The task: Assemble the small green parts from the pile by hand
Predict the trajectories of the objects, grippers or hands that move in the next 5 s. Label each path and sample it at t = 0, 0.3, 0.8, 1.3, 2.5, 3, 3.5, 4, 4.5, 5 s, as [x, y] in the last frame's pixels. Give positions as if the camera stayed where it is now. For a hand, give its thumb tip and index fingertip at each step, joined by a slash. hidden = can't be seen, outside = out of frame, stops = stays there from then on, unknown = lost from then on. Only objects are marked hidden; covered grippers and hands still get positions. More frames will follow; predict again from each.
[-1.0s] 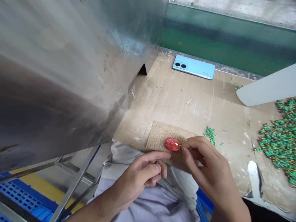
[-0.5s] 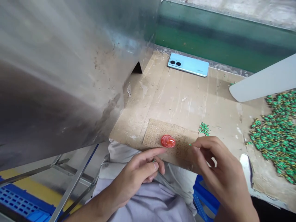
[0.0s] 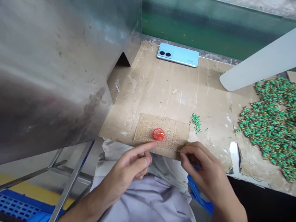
small green pin: [178, 152] [179, 152] [180, 152] [193, 163] [164, 175] [162, 177] [163, 181] [163, 184] [165, 188] [165, 181]
small green and brass part: hidden hidden hidden [154, 164] [162, 176] [161, 177] [161, 181] [162, 184] [164, 189] [164, 182]
handful of green and brass parts: hidden hidden hidden [140, 186] [135, 175] [134, 176] hidden hidden hidden hidden
left hand: [153, 156]/[159, 143] [154, 157]/[158, 143] [154, 161]/[158, 145] [158, 168]/[162, 160] [165, 175]/[165, 174] [165, 177]/[165, 177] [167, 180]/[162, 182] [162, 185]/[160, 186] [167, 192]/[165, 190] [159, 183]/[166, 182]
right hand: [182, 153]/[180, 156] [183, 153]/[182, 157] [184, 154]/[183, 158] [193, 166]/[193, 170] [166, 176]/[165, 181] [164, 175]/[164, 181] [165, 180]/[164, 185] [162, 189]/[160, 190] [167, 194]/[166, 197] [172, 186]/[166, 191]

